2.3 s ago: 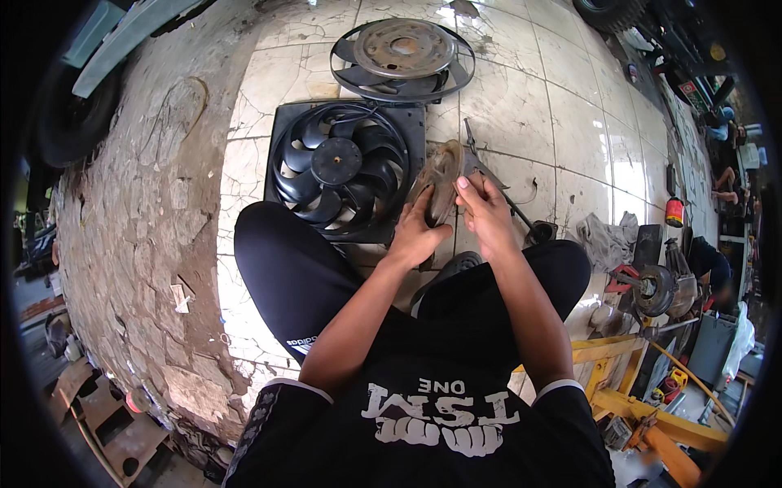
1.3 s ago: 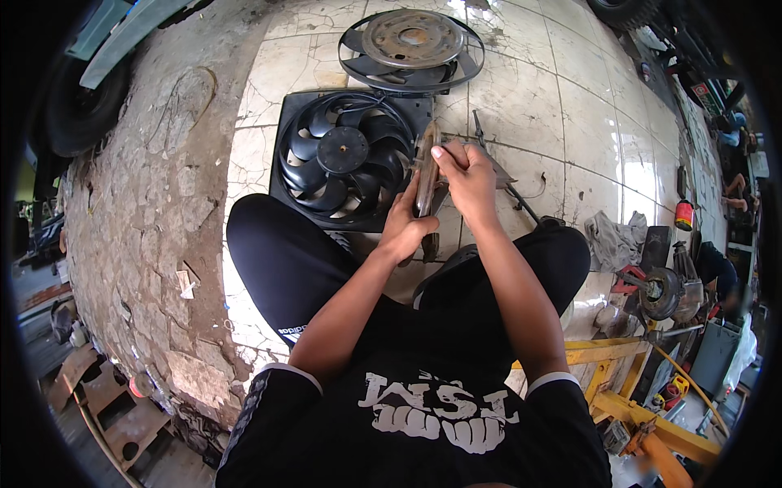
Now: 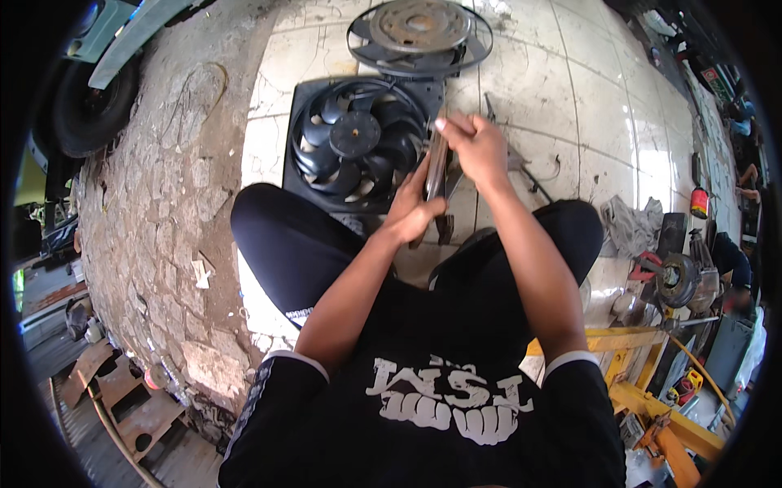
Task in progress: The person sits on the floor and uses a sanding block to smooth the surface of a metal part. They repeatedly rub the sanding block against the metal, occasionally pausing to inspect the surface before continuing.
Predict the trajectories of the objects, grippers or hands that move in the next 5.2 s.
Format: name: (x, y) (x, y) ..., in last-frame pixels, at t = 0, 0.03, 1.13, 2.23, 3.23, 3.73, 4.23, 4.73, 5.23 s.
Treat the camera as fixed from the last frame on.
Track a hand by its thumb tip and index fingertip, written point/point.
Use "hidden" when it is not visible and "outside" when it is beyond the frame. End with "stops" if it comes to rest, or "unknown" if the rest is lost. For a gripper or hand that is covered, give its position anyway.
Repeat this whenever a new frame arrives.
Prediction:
reddish-brown sanding block: (458, 124) (458, 125) (455, 148) (444, 138) (451, 130) (458, 133) (457, 135) (455, 155) (459, 136)
left hand: (443, 206)/(427, 154) (447, 204)/(427, 155) (430, 143)/(442, 162) (420, 137)/(437, 162) (422, 137)/(435, 162) (425, 137)/(437, 160) stops
right hand: (438, 127)/(459, 141) (438, 129)/(457, 142) (437, 142)/(449, 157) (419, 146)/(450, 161) (430, 134)/(450, 150) (442, 131)/(449, 131) (438, 135)/(444, 143) (437, 149)/(443, 156) (440, 143)/(447, 151)

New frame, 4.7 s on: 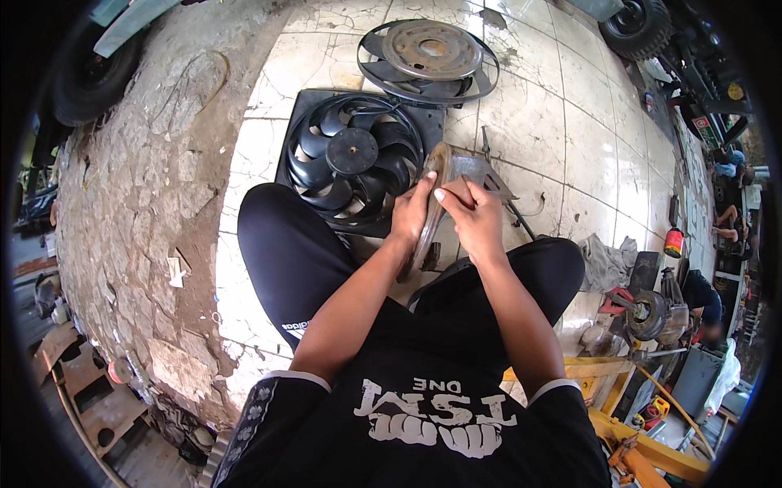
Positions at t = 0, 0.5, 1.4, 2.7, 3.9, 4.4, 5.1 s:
reddish-brown sanding block: (457, 193) (463, 175) (461, 172) (458, 169) (445, 194) (449, 170) (445, 181)
right hand: (441, 185)/(445, 192) (444, 179)/(449, 187) (443, 176)/(447, 185) (440, 172)/(454, 184) (427, 181)/(433, 186) (430, 166)/(433, 173) (428, 177)/(432, 182)

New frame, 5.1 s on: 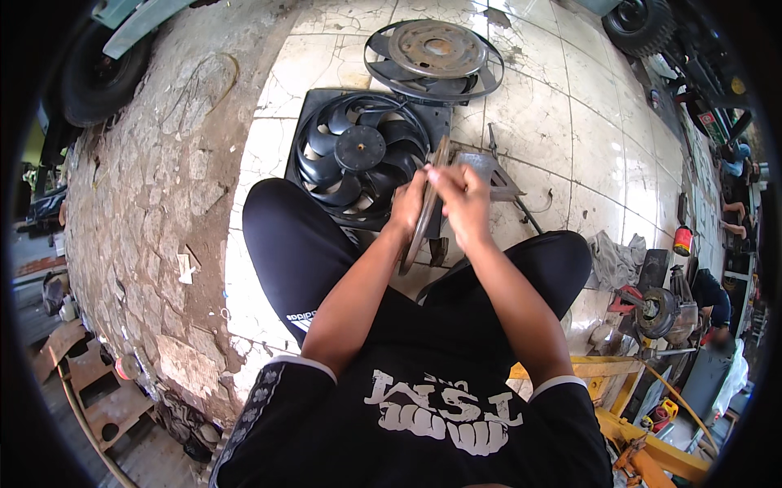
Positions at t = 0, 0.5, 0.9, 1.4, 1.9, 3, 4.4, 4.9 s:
rusty round metal plate: (426, 205) (431, 205) (434, 203) (427, 205) (429, 205) (419, 178) (429, 178) (426, 178)
reddish-brown sanding block: (451, 176) (460, 167) (462, 166) (448, 188) (469, 159) (488, 193) (434, 186) (440, 156)
left hand: (426, 168)/(435, 193) (429, 168)/(438, 190) (432, 165)/(439, 187) (423, 167)/(433, 192) (430, 172)/(435, 195) (418, 215)/(407, 171) (422, 218)/(424, 186) (421, 217)/(421, 184)
right hand: (433, 172)/(438, 178) (438, 169)/(443, 174) (441, 165)/(447, 172) (429, 185)/(435, 190) (451, 155)/(462, 160) (474, 189)/(478, 187) (432, 185)/(426, 174) (438, 166)/(433, 154)

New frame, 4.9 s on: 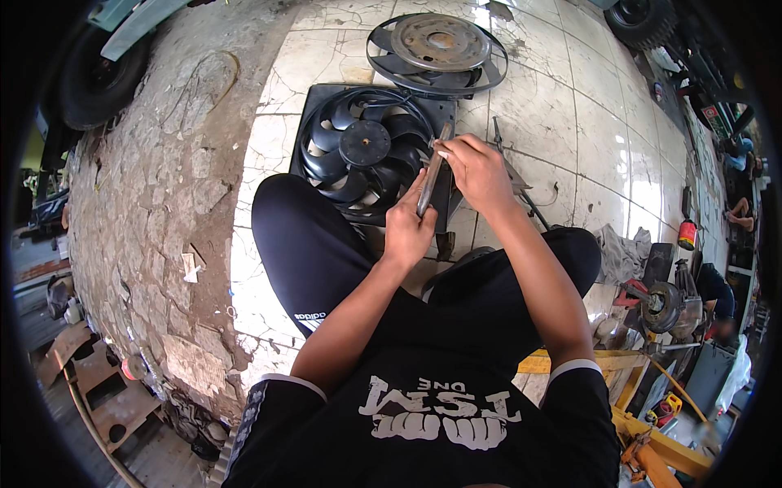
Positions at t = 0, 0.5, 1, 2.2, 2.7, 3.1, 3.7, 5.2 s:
reddish-brown sanding block: (447, 150) (437, 180) (450, 162) (464, 150) (439, 190) (456, 169) (460, 155) (440, 200)
right hand: (445, 160)/(440, 148) (445, 181)/(433, 168) (450, 174)/(439, 159) (460, 166)/(449, 147) (459, 186)/(439, 166) (458, 178)/(445, 158) (463, 178)/(447, 151) (455, 196)/(439, 171)

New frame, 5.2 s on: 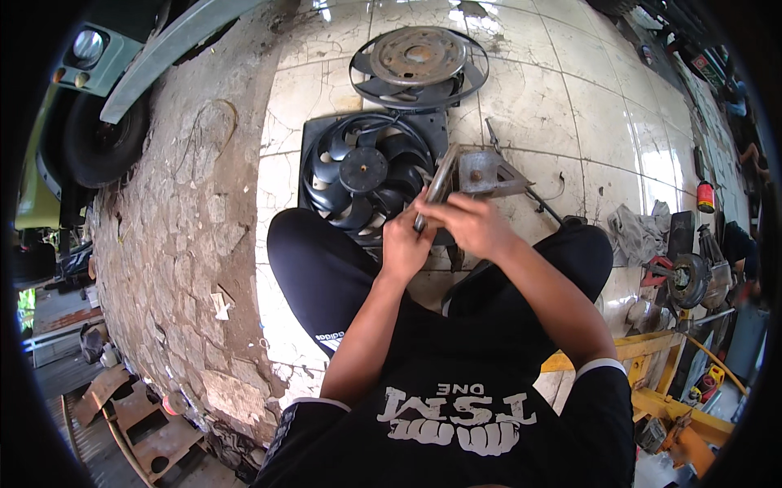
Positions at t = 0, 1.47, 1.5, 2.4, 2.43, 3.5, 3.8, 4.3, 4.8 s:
rusty round metal plate: (437, 188) (442, 191) (442, 189) (439, 186) (440, 186) (453, 201) (456, 203) (445, 192) (448, 193)
reddish-brown sanding block: (433, 215) (467, 168) (466, 166) (451, 170) (452, 166) (476, 182) (477, 183) (471, 182) (465, 192)
left hand: (428, 229)/(431, 197) (429, 225)/(427, 193) (428, 221)/(428, 189) (432, 214)/(428, 183) (433, 213)/(428, 183) (446, 220)/(443, 200) (453, 221)/(448, 199) (439, 220)/(432, 197) (443, 221)/(439, 196)
right hand: (448, 208)/(426, 187) (463, 175)/(456, 156) (463, 172)/(457, 154) (446, 180)/(444, 168) (448, 178)/(445, 167) (459, 186)/(462, 188) (457, 181)/(461, 190) (449, 180)/(453, 187) (444, 185)/(448, 197)

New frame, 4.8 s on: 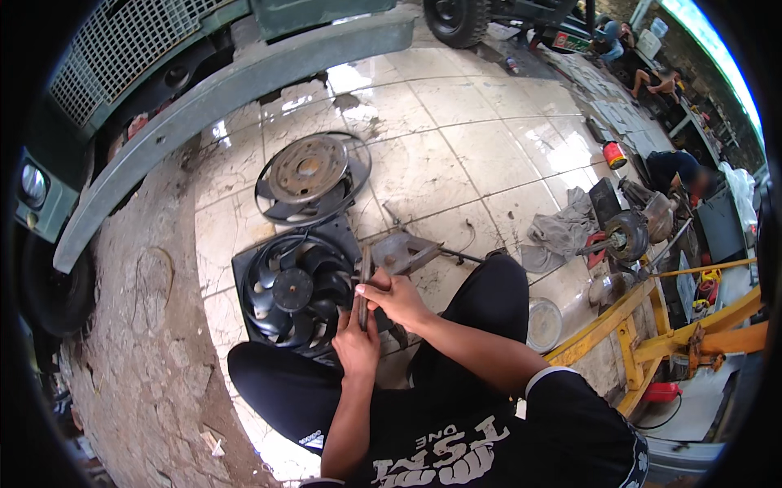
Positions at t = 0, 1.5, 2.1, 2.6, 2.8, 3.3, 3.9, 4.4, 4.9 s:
reddish-brown sanding block: (379, 281) (385, 279) (389, 283) (390, 268) (391, 272) (386, 281) (383, 270) (381, 294) (377, 281)
right hand: (358, 283)/(366, 290) (367, 282)/(374, 292) (371, 282)/(380, 292) (372, 278)/(379, 285) (372, 279)/(380, 287) (367, 289)/(374, 297) (363, 287)/(371, 295) (361, 295)/(372, 306) (361, 290)/(365, 298)

